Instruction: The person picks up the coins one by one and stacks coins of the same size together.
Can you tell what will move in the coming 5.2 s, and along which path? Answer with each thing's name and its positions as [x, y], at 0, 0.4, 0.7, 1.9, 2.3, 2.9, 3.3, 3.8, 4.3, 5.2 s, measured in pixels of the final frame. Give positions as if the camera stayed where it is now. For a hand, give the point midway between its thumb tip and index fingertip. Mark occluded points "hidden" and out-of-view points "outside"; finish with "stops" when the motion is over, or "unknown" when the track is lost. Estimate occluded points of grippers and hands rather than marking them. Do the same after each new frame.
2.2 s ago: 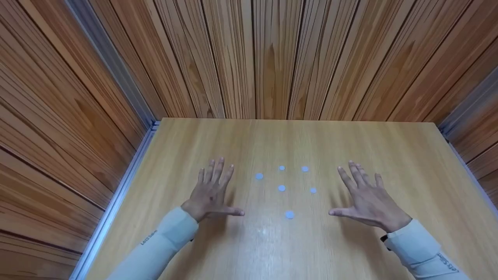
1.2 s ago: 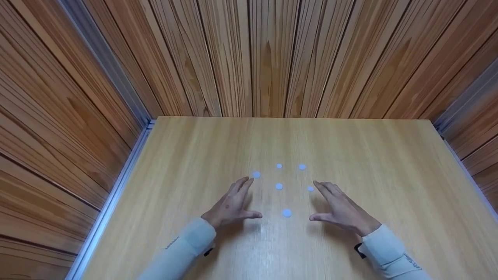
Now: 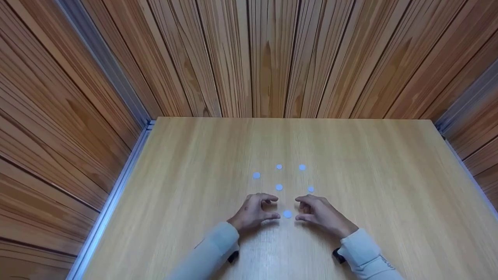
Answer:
large silver coin: [287, 214] [287, 214] [287, 214] [282, 219] [277, 224] [264, 231] stops
left hand: [283, 208] [286, 208] [287, 210] [283, 217] [278, 222] [265, 227] [262, 209] [255, 181] unknown
right hand: [299, 210] [295, 211] [292, 214] [287, 220] [282, 225] [271, 231] stops

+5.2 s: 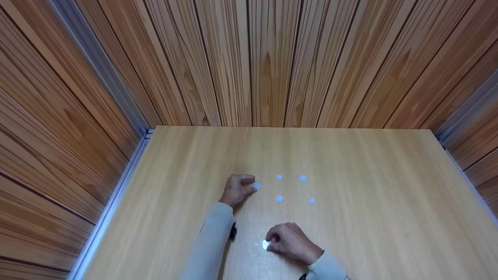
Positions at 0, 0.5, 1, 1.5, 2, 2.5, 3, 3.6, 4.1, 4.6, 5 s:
large silver coin: [256, 186] [256, 186] [257, 186] [256, 188] [255, 189] [252, 193] [252, 205] [252, 219] [254, 230] [257, 237] [258, 239]
left hand: [259, 184] [261, 185] [261, 186] [261, 188] [259, 190] [256, 195] [256, 205] [257, 219] [258, 230] [260, 238] [262, 240]

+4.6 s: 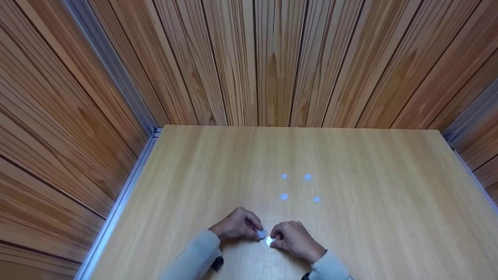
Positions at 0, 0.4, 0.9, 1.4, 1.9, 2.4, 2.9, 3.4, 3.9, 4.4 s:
right hand: [273, 243] [273, 242] [272, 242] [274, 242] [274, 242] [275, 241] [275, 241] [274, 242] [275, 242] [280, 235]

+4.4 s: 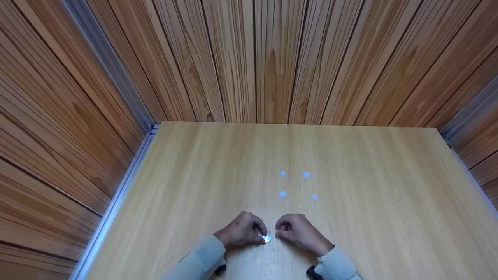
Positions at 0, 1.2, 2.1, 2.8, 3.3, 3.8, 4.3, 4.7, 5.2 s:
medium silver coin: [282, 194] [282, 194] [282, 194] [283, 195] [284, 203] [285, 214] [286, 223] [288, 227] [286, 231]
right hand: [279, 232] [287, 201] [287, 195] [287, 197] [288, 205] [290, 215] [290, 223] [290, 228] [290, 232]

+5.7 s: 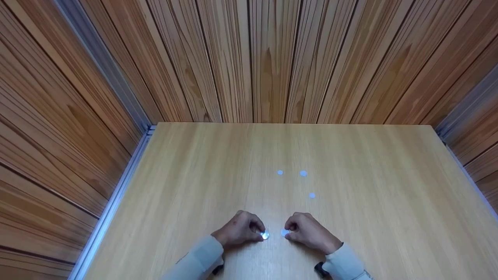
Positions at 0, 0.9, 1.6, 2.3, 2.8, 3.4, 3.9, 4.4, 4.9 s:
left hand: [269, 236] [271, 233] [283, 232] [286, 234] stops
right hand: [288, 235] [288, 237] [288, 238] [288, 238] [288, 237] [293, 225] [300, 207] [306, 187] [310, 176]

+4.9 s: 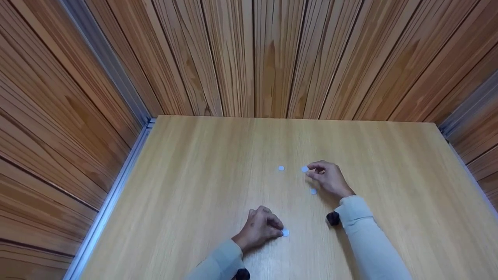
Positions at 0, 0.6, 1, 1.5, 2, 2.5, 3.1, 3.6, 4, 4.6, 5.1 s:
medium silver coin: [304, 169] [304, 170] [304, 170] [305, 172] [310, 172] [314, 172] [316, 180] [316, 187] [314, 197] [311, 207] [306, 216]
right hand: [311, 172] [309, 168] [308, 169] [308, 172] [314, 171] [318, 171] [321, 180] [322, 188] [319, 198] [317, 207] [311, 215]

